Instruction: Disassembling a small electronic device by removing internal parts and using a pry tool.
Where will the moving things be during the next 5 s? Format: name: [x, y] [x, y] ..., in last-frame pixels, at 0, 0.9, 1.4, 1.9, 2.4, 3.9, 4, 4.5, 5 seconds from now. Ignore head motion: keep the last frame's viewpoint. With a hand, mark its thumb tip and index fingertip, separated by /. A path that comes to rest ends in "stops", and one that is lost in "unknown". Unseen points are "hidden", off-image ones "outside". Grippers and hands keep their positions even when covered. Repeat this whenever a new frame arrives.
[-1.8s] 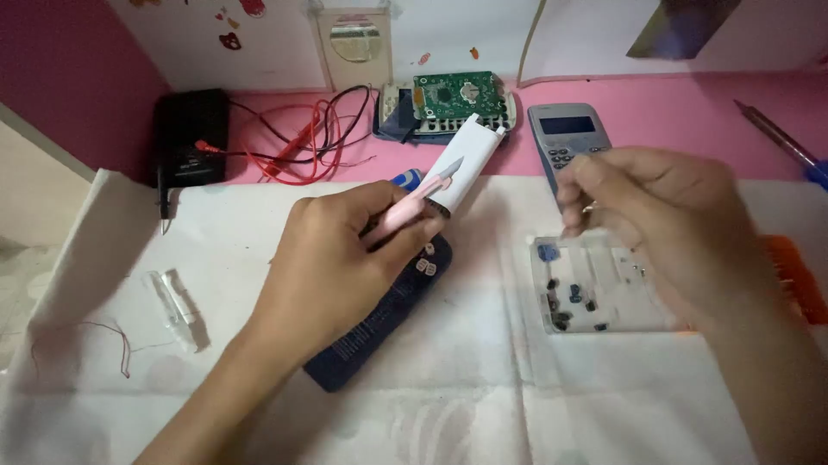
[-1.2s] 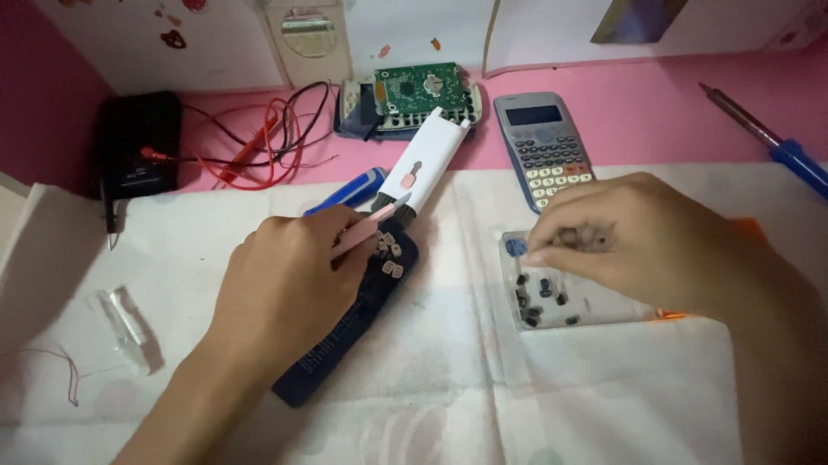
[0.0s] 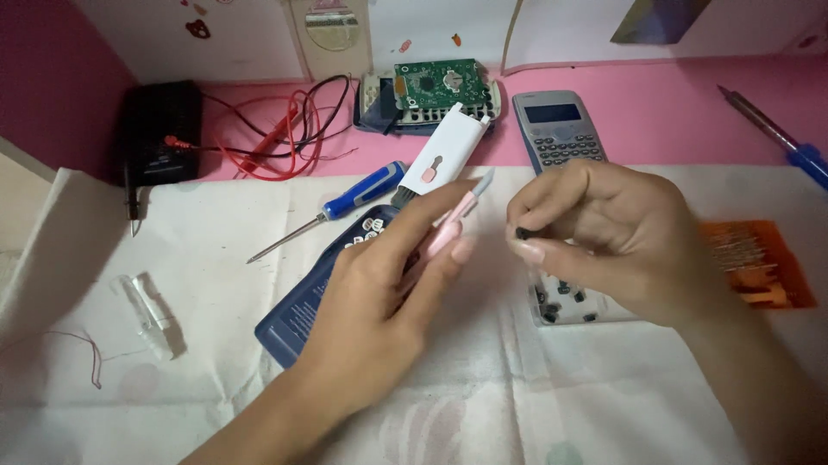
pink pen-shaped tool with grey tip: [444, 234] [483, 255] [481, 257] [475, 260] [476, 260] [487, 245] [473, 241] [456, 247] [466, 257]
left hand: [464, 246]/[477, 192] [491, 277]/[494, 230] [490, 282]/[493, 258] [475, 279]/[480, 268] [481, 278]/[478, 275] [462, 281]/[484, 269] [451, 273]/[470, 258] [468, 263]/[478, 234] [478, 272]/[486, 250]
right hand: [524, 256]/[534, 238] [513, 253]/[534, 234] [513, 255]/[539, 225] [510, 257]/[548, 225] [510, 255]/[554, 227] [511, 253]/[560, 219] [518, 245]/[557, 212] [512, 244]/[538, 214] [509, 249]/[526, 210]

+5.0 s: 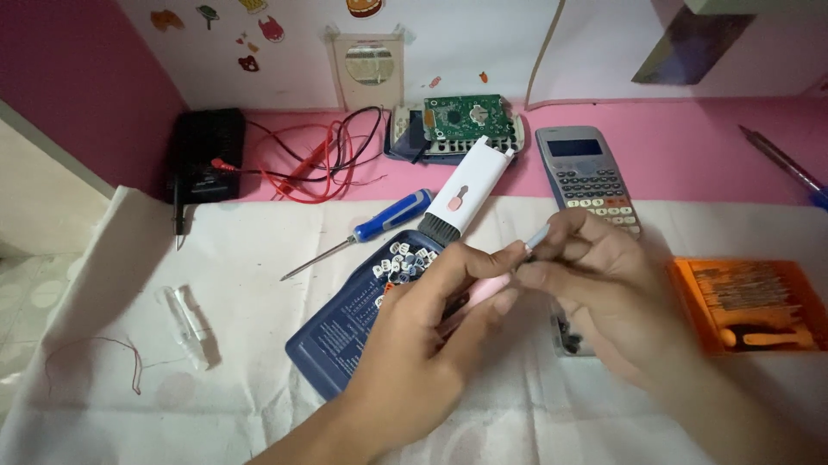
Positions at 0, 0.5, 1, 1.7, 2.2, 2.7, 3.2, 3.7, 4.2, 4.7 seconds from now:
pink pen-shaped tool with grey tip: [493, 283] [486, 281] [479, 273] [496, 284] [500, 285] [499, 283] [496, 283] [495, 283] [494, 280] [490, 279]
left hand: [505, 298]/[512, 277] [502, 294]/[502, 281] [487, 291]/[501, 257] [511, 301]/[516, 276] [511, 306]/[511, 283] [510, 303]/[511, 278] [509, 301]/[506, 284] [510, 301]/[501, 290] [507, 299]/[503, 284] [501, 297]/[503, 275]
right hand: [530, 276]/[547, 239] [524, 274]/[545, 252] [534, 256]/[513, 235] [523, 272]/[532, 256] [538, 268]/[542, 245] [543, 264]/[546, 248] [534, 268]/[539, 235] [529, 269]/[535, 243] stops

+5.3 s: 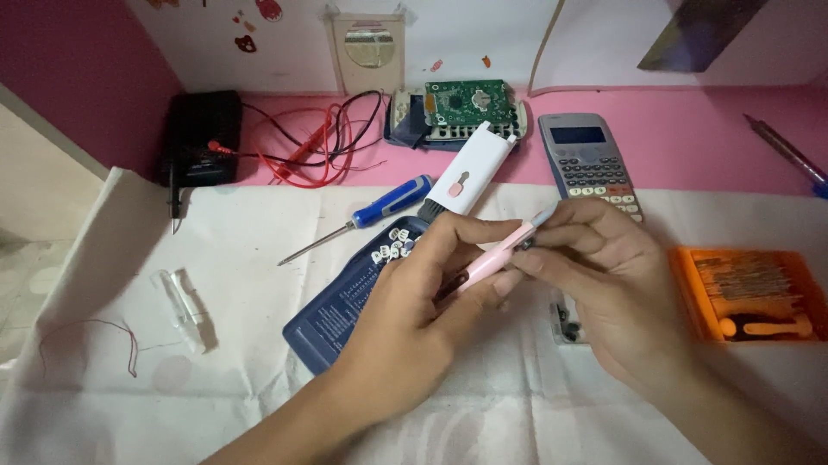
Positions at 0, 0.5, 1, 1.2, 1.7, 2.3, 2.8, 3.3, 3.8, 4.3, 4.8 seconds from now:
pink pen-shaped tool with grey tip: [494, 257] [487, 253] [477, 247] [480, 250] [496, 260] [493, 259] [476, 249] [464, 245] [459, 242] stops
small black calculator key: [527, 244] [523, 238] [527, 224] [535, 223] [536, 230] [535, 231] [529, 236] [526, 254] [522, 266] [510, 268] [507, 267]
left hand: [510, 280]/[517, 240] [507, 273]/[516, 238] [496, 262]/[500, 231] [500, 264]/[505, 228] [515, 281]/[531, 221] [511, 280]/[529, 226] [495, 262]/[506, 222] [497, 260]/[502, 245] [491, 249]/[498, 260] [481, 250]/[481, 266] [477, 250]/[480, 267]
right hand: [522, 260]/[542, 224] [526, 256]/[539, 223] [536, 243]/[525, 215] [538, 241]/[534, 219] [539, 248]/[545, 225] [537, 253]/[554, 218] [540, 251]/[532, 217] [538, 264]/[518, 241] [532, 272]/[506, 249] [524, 276]/[499, 248] [520, 277]/[498, 244]

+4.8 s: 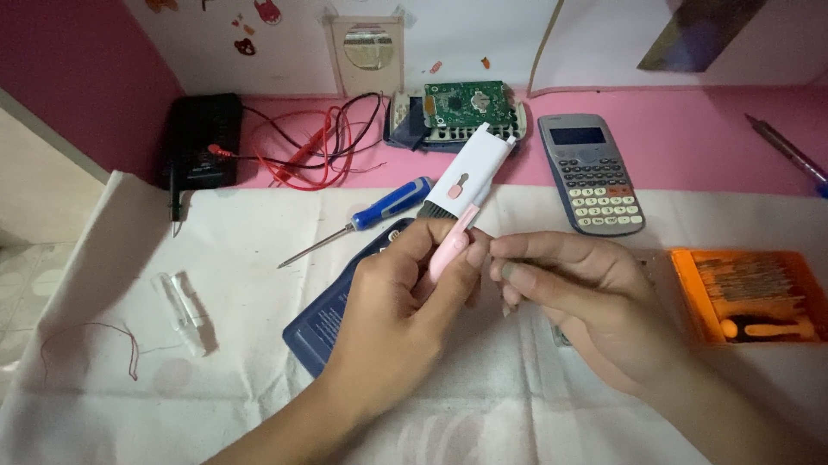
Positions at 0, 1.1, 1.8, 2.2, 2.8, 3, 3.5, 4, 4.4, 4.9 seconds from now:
pink pen-shaped tool with grey tip: [454, 242] [479, 264] [492, 271] [495, 276] [499, 278] [494, 281] [469, 258] [430, 236] [434, 241] [429, 233]
small black calculator key: [506, 269] [525, 232] hidden hidden hidden hidden hidden hidden hidden hidden
left hand: [474, 252]/[478, 269] [509, 272]/[521, 218] [513, 288]/[533, 223] [521, 294]/[542, 225] [528, 299]/[556, 226] [505, 298]/[530, 265] [494, 271]/[492, 273] [414, 258]/[420, 261] [419, 264]/[420, 275] [418, 253]/[421, 254]
right hand: [519, 279]/[496, 246] [538, 247]/[534, 222] [527, 264]/[524, 248] [530, 267]/[538, 260] [530, 269]/[528, 245] [515, 290]/[496, 278] [516, 281]/[501, 279] [598, 280]/[582, 278] [596, 306]/[576, 303] [596, 302]/[582, 310]

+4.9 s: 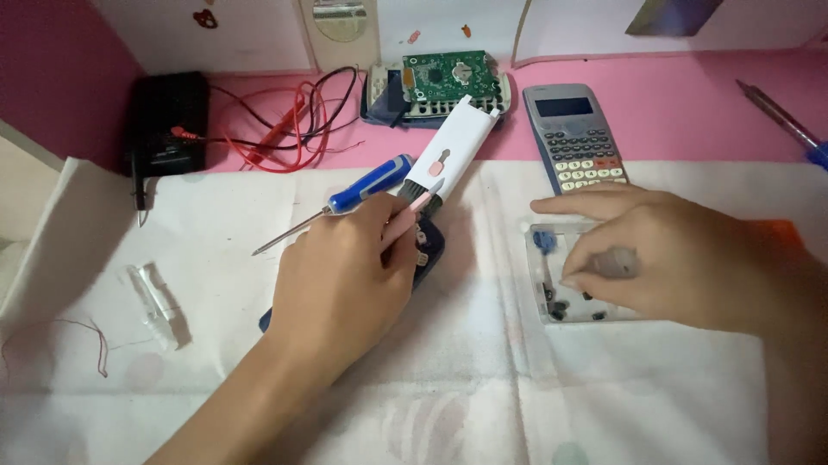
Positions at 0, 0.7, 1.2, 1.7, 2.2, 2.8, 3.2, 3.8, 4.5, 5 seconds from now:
pink pen-shaped tool with grey tip: [408, 216] [461, 240] [480, 258] [481, 259] [477, 264] [477, 268] [473, 265] [472, 269] [465, 262] [461, 252]
small black calculator key: [565, 279] [533, 220] [527, 229] [522, 237] [523, 239] [520, 245] [516, 245] hidden hidden [501, 233]
left hand: [396, 237]/[400, 238] [486, 259]/[501, 199] [503, 279]/[528, 188] [505, 280]/[531, 189] [495, 282]/[532, 197] [475, 289]/[540, 204] [492, 283]/[534, 201] [486, 285]/[535, 201] [488, 295]/[525, 206] [485, 274]/[518, 193]
right hand: [582, 281]/[568, 290] [535, 236]/[533, 207] [500, 255]/[505, 249] [516, 256]/[545, 207] [513, 256]/[538, 213] [513, 261]/[539, 219] [511, 260]/[541, 228] [506, 255]/[524, 214] [506, 249]/[518, 206] [501, 247]/[520, 210]

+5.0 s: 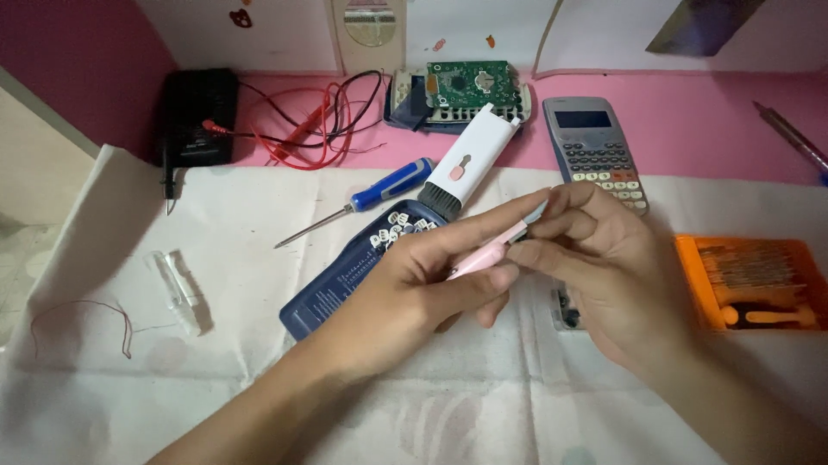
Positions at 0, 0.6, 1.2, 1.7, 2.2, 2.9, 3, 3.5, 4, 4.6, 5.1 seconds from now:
pink pen-shaped tool with grey tip: [488, 253] [487, 258] [490, 259] [454, 218] [499, 264] [503, 268] [501, 269] [501, 270] [497, 259] stops
small black calculator key: [521, 238] [527, 236] [535, 234] hidden hidden hidden hidden hidden [521, 244] [533, 235] [537, 229]
left hand: [512, 275]/[546, 198] [513, 269]/[548, 198] [513, 273]/[550, 195] [484, 231]/[492, 142] [520, 276]/[548, 200] [521, 277]/[555, 203] [518, 280]/[555, 204] [513, 283]/[554, 202] [511, 275]/[543, 194] [528, 274]/[552, 194] [524, 277]/[551, 194]
right hand: [521, 252]/[541, 217] [525, 250]/[549, 214] [535, 249]/[558, 224] [527, 242]/[505, 227] [537, 248]/[540, 237] [533, 245]/[546, 222] [524, 260]/[541, 235] [531, 252]/[547, 219] [526, 254]/[541, 196] [536, 244]/[552, 192] [545, 237]/[560, 190]

